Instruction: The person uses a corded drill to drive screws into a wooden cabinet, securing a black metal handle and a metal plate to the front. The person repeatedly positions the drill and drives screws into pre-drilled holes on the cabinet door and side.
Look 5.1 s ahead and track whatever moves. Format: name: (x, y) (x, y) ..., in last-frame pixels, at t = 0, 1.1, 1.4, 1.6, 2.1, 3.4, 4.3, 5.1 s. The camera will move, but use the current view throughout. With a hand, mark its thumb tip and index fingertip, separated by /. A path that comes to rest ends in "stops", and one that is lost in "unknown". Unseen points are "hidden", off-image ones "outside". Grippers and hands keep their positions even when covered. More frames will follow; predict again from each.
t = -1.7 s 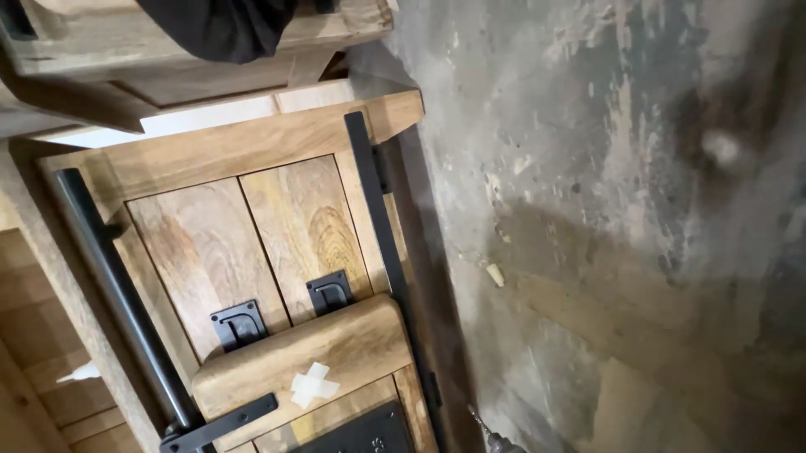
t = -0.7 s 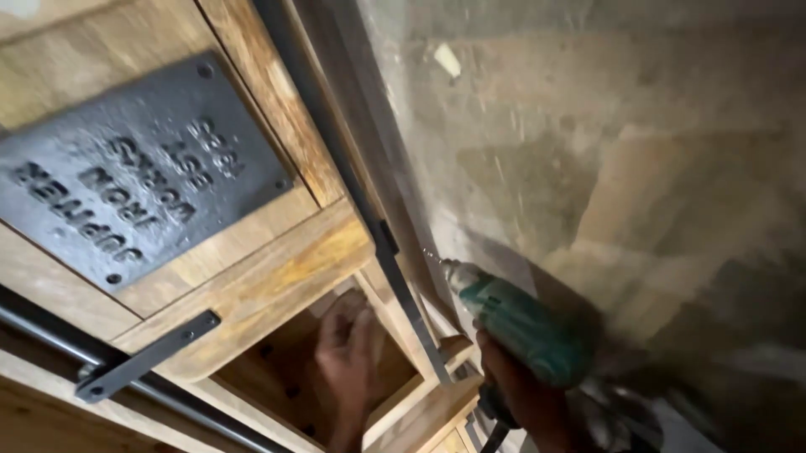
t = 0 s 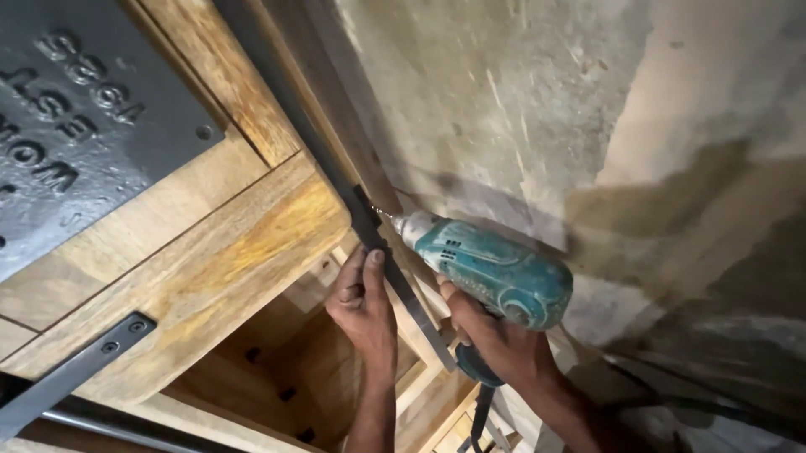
teal corded drill: (491, 271) (488, 259) (469, 271) (466, 273) (488, 259) (491, 279) (490, 282) (505, 295)
left hand: (375, 259)/(368, 244) (379, 259)/(370, 246) (378, 258)/(373, 243) (377, 258)/(371, 244) (395, 265)/(416, 257) (411, 248)/(408, 218) (410, 245)/(411, 220) (421, 244)/(431, 225)
right hand: (448, 293)/(443, 281) (443, 282)/(442, 285) (436, 303)/(440, 294) (427, 299)/(433, 288) (439, 291)/(443, 271) (457, 296)/(451, 285) (455, 300)/(451, 289) (458, 313)/(460, 302)

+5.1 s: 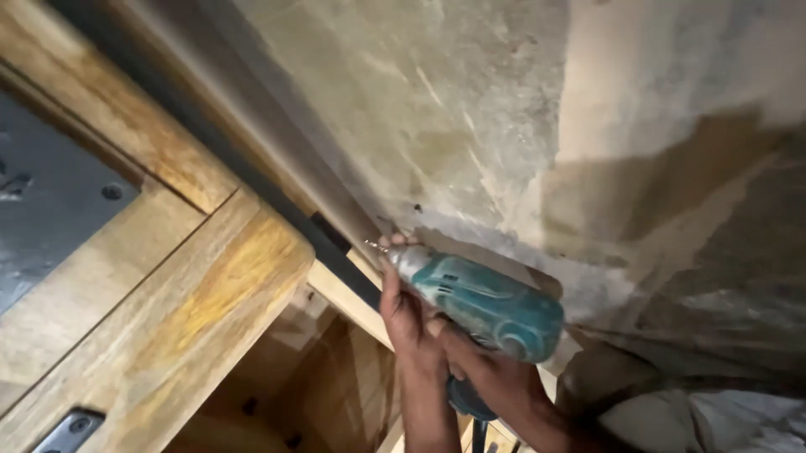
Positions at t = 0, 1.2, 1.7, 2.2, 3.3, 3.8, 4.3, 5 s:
teal corded drill: (485, 306) (457, 309) (479, 310) (508, 323) (460, 313) (451, 318) (445, 319) (423, 312)
left hand: (388, 265)/(396, 243) (417, 300)/(393, 244) (374, 275)/(367, 237) (384, 280)/(395, 264) (402, 285)/(427, 281) (410, 293)/(415, 286) (402, 294)/(402, 287) (413, 297)/(421, 298)
right hand: (438, 335)/(440, 321) (432, 340)/(436, 318) (439, 341)/(440, 317) (453, 351)/(459, 357) (413, 337)/(418, 314) (408, 342)/(413, 322) (404, 345)/(409, 325) (413, 341)/(415, 323)

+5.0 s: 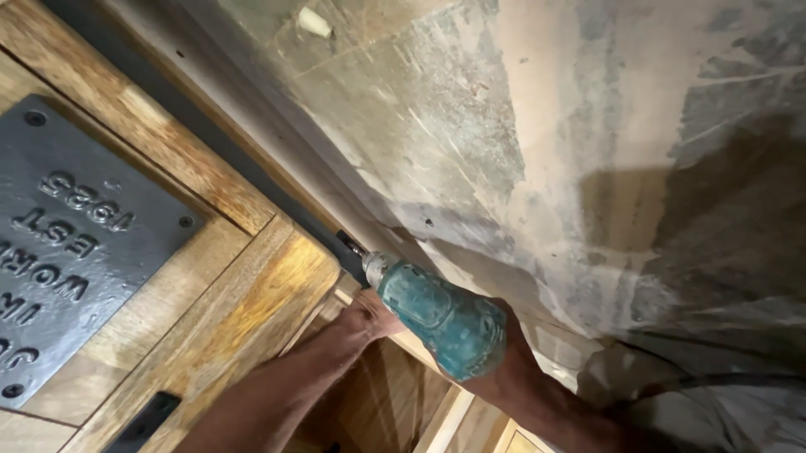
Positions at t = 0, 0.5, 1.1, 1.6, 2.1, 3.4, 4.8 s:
teal corded drill: (438, 317) (443, 309) (441, 295) (562, 306) (633, 307) (642, 303) outside
wooden sliding door with black plaque: (50, 248) (50, 248) (50, 248) (50, 248) (50, 248) (169, 330) (263, 449)
left hand: (435, 307)/(442, 307) (430, 300)/(436, 292) (419, 305)/(439, 301) (386, 312)/(406, 283) (344, 335)/(316, 312) outside outside
right hand: (431, 343)/(431, 327) (432, 340)/(432, 312) (428, 326)/(435, 305) (487, 339)/(492, 323) (556, 325)/(548, 312) (566, 325)/(565, 324) outside

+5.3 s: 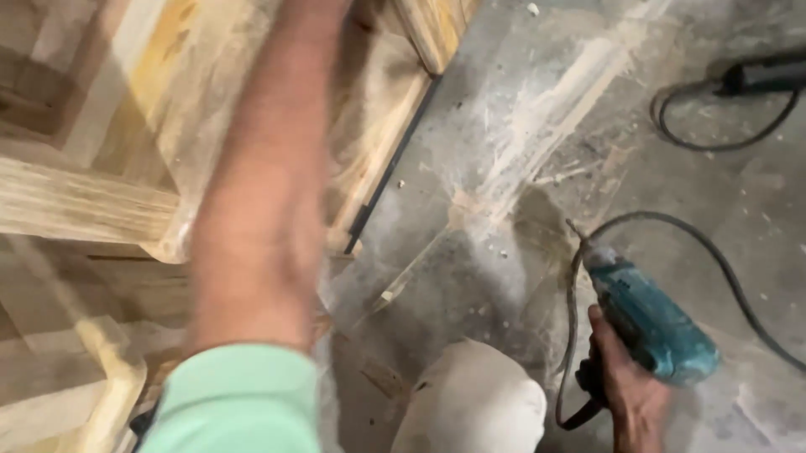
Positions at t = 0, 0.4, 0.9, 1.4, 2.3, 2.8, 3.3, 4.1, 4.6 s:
teal corded drill: (645, 321) (656, 314) (486, 298) (477, 281) (399, 286) (398, 282) (399, 276) (421, 252) (417, 255)
wooden sliding door with black plaque: (442, 59) (446, 114) stops
right hand: (594, 313)/(603, 326) (604, 301)/(589, 293) (463, 299)/(449, 304) (451, 285)/(440, 287) (385, 285)/(377, 284) (383, 284)/(383, 283) (384, 276)/(381, 279) (408, 256)/(405, 257) (403, 259)/(401, 256)

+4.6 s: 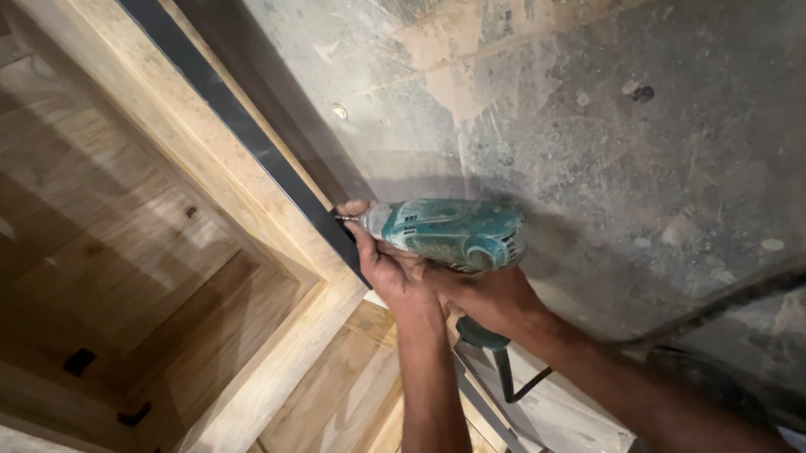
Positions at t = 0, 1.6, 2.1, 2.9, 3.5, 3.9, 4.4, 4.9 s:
teal corded drill: (451, 234) (440, 227) (485, 216) (615, 201) (717, 95) (695, 67) (707, 102) (696, 84)
left hand: (349, 228)/(353, 211) (361, 215)/(354, 194) (350, 215)/(360, 202) (390, 212)/(408, 207) (48, 278)/outside unknown
right hand: (429, 276)/(429, 260) (415, 275)/(416, 250) (451, 266)/(464, 275) (548, 248)/(560, 251) (622, 154)/(633, 166) (597, 130)/(617, 97) (590, 152)/(593, 148) (597, 127)/(589, 132)

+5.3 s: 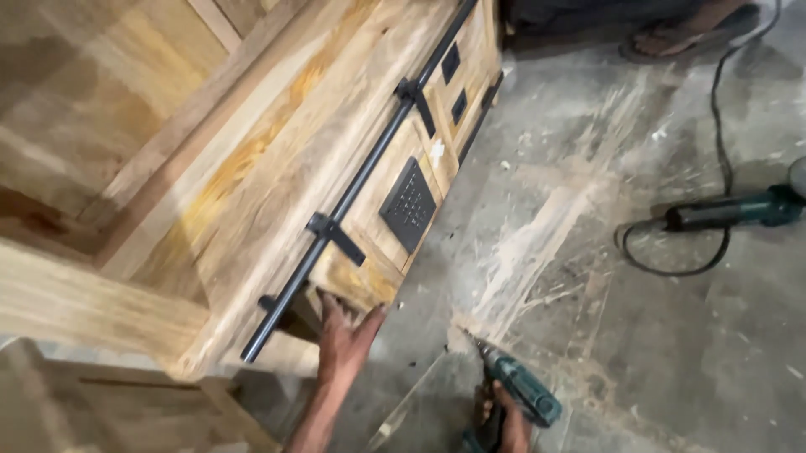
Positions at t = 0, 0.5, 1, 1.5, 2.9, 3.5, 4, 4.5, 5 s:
teal corded drill: (520, 385) (520, 387) (520, 389) (523, 390) (525, 391) (524, 391) (520, 392) (535, 451) outside
wooden sliding door with black plaque: (408, 205) (463, 101) (468, 95) (453, 129) (413, 199) stops
left hand: (381, 306)/(329, 277) (454, 234)/(434, 184) (440, 138)/(447, 110) (419, 175)/(425, 148) (409, 317)/(407, 303) (410, 378)/(413, 366) (412, 381)/(416, 374) (426, 385)/(429, 376) (392, 361)/(401, 353)

